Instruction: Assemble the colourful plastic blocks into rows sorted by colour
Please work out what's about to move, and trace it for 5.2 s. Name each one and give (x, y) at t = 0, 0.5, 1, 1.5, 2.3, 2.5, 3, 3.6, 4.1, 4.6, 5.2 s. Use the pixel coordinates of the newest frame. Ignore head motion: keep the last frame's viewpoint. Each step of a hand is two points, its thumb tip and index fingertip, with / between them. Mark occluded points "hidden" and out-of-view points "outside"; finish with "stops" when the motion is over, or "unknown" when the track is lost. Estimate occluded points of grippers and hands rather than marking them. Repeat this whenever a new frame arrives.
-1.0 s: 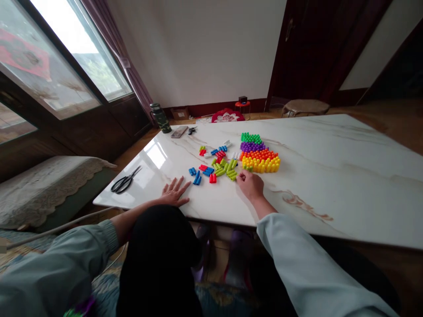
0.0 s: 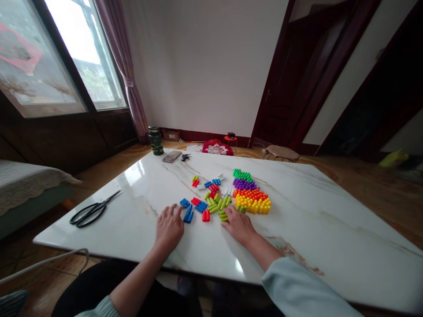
lime green block: (223, 216) (258, 215) (251, 212) (240, 209) hidden hidden hidden hidden hidden hidden hidden
lime green block: hidden hidden hidden hidden hidden (233, 219) (233, 219) (241, 219) (230, 207) (229, 204) (233, 199)
lime green block: hidden hidden hidden hidden hidden hidden (240, 218) (263, 221) (265, 212) (259, 212) hidden
left hand: (177, 217)/(182, 206) (178, 217)/(182, 206) (178, 217)/(182, 206) (178, 218)/(182, 206) (176, 217)/(180, 206) (188, 209)/(194, 197) (207, 236)/(216, 228) (236, 232)/(247, 227) (228, 210)/(232, 207) (227, 207)/(232, 203) (230, 200)/(233, 198)
right hand: (223, 222)/(223, 213) (255, 218)/(256, 218) (257, 212)/(253, 210) (243, 200)/(238, 200) (226, 197)/(219, 195) (224, 195)/(220, 195) (242, 217)/(238, 212) (264, 229)/(264, 223) (270, 215)/(265, 209) (267, 213)/(261, 210) (233, 193)/(234, 201)

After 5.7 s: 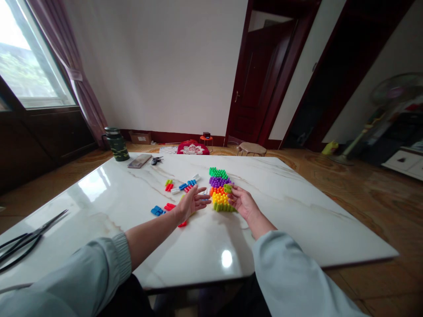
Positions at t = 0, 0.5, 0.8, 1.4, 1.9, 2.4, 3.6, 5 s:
lime green block: (228, 188) (246, 209) (242, 207) hidden hidden hidden hidden hidden
lime green block: hidden hidden hidden (190, 212) (188, 212) (188, 214) (217, 209) (216, 209)
lime green block: hidden hidden hidden (185, 206) (183, 204) (185, 206) (205, 208) (214, 201)
left hand: (199, 183)/(207, 189) (198, 184)/(202, 194) (203, 192)/(202, 199) (174, 192)/(180, 191) (182, 211)/(186, 203) (182, 211)/(190, 203) (203, 211)/(208, 205) (209, 208)/(216, 197)
right hand: (230, 189)/(229, 185) (252, 208)/(249, 205) (247, 206)/(243, 203) (223, 210)/(223, 213) (189, 216)/(184, 206) (190, 218)/(189, 208) (223, 212)/(219, 210) (219, 205)/(219, 203)

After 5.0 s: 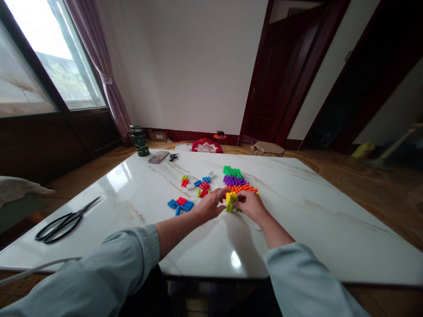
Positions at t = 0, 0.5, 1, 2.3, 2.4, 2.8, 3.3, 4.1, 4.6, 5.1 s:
lime green block: (185, 178) (185, 178) (185, 178) hidden hidden (195, 177) (207, 193) (216, 204) stops
red block: (185, 183) (185, 183) (185, 183) (186, 179) (188, 180) (190, 179) (197, 188) (201, 205) stops
lime green block: (210, 195) (210, 195) (210, 195) (208, 205) (208, 206) (207, 195) (213, 204) (248, 198) (247, 211) (244, 210)
left hand: (223, 206)/(231, 196) (227, 230)/(233, 225) (227, 231)/(235, 223) (187, 181)/(189, 180) (187, 183)/(191, 181) (190, 183)/(195, 182) (197, 195)/(203, 194) (194, 201)/(201, 199) (194, 202)/(199, 200) (186, 197)/(192, 194)
right hand: (234, 203)/(234, 202) (242, 213)/(239, 210) (239, 219)/(238, 219) (211, 207)/(209, 204) (212, 208)/(208, 202) (205, 196)/(206, 193) (209, 195)/(209, 195) (249, 198)/(247, 196) (251, 213)/(249, 211) (249, 209)/(249, 207)

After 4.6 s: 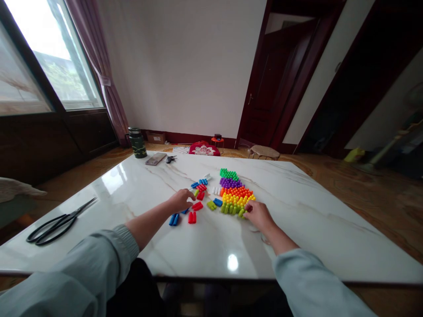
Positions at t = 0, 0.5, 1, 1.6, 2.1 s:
blue block: (217, 203) (217, 203) (206, 202) (193, 201) (194, 197)
left hand: (190, 204)/(196, 201) (182, 198)/(189, 195) (178, 212)/(187, 202) (189, 200)/(192, 196) (193, 197)/(195, 194)
right hand: (246, 214)/(245, 212) (244, 211)/(244, 208) (207, 205)/(203, 201) (198, 205)/(196, 193) (199, 205)/(198, 197)

